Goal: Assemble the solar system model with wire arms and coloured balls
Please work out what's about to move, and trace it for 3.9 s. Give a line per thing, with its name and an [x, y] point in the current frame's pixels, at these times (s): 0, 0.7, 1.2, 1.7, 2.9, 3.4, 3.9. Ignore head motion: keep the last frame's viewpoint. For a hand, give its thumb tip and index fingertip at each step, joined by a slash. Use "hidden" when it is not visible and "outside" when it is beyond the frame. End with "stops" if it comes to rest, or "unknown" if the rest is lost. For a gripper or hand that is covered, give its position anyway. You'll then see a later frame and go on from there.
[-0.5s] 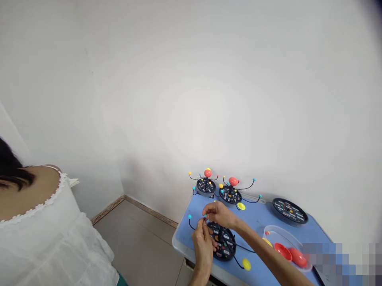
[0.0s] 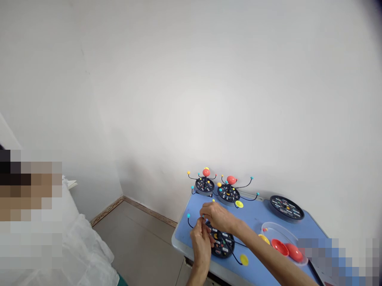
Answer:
small orange ball: hidden hidden hidden hidden hidden [280, 231] [258, 239]
right hand: [208, 216]/[203, 223] [208, 220]/[206, 220] [208, 225]/[206, 221] [201, 216]/[205, 218] [266, 225]/[268, 228] [279, 229]/[275, 233] [260, 241]/[252, 242]

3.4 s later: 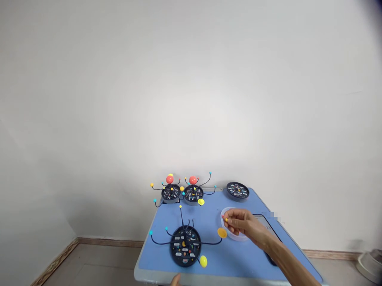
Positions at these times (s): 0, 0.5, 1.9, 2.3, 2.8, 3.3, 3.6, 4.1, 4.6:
small orange ball: [227, 220] [208, 238] [189, 211] [187, 219] stops
right hand: [225, 219]/[224, 223] [208, 240]/[205, 242] [194, 215]/[191, 214] [190, 219]/[188, 221] [191, 221]/[188, 224] [193, 219]/[187, 225] [193, 218]/[185, 226] [191, 219]/[186, 222] [192, 220]/[185, 226]

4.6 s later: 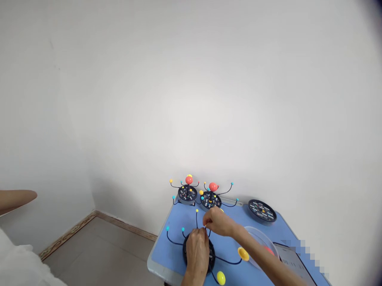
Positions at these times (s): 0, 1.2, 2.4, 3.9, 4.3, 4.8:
small red ball: hidden [247, 233] hidden [226, 277] [217, 238] [212, 245]
left hand: [199, 231]/[206, 234] [204, 227]/[204, 225] unknown
right hand: [210, 226]/[202, 230] [231, 209]/[227, 214] [252, 229]/[250, 232] [225, 279]/[219, 277] [223, 245]/[220, 249] [220, 246]/[210, 251]

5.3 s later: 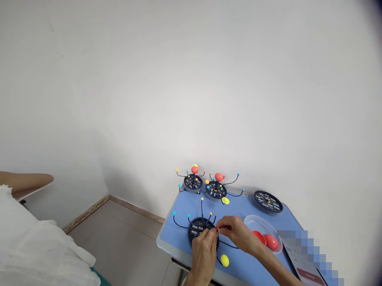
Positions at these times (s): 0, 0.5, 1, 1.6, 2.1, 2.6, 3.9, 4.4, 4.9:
left hand: [215, 231]/[220, 231] [215, 231]/[220, 234] [215, 231]/[220, 234] [213, 231]/[219, 238] stops
right hand: [222, 230]/[215, 234] [221, 230]/[215, 236] [221, 228]/[217, 238] [226, 231]/[219, 239] [222, 230]/[216, 239] [224, 231]/[219, 237] [261, 223]/[262, 227] [259, 235]/[254, 236] [253, 219]/[249, 223]

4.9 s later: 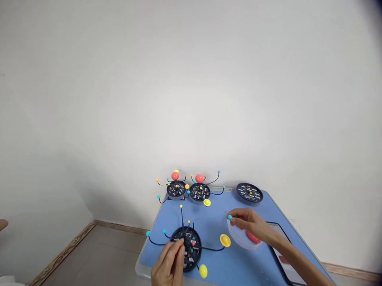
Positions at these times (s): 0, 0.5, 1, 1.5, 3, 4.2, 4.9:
small blue ball: [230, 217] [204, 240] [192, 219] [191, 224] stops
right hand: [230, 220]/[228, 224] [203, 238]/[206, 253] [191, 224]/[193, 226] [190, 225]/[194, 231] [199, 224]/[197, 233] [201, 227]/[197, 229] [198, 225]/[201, 228]

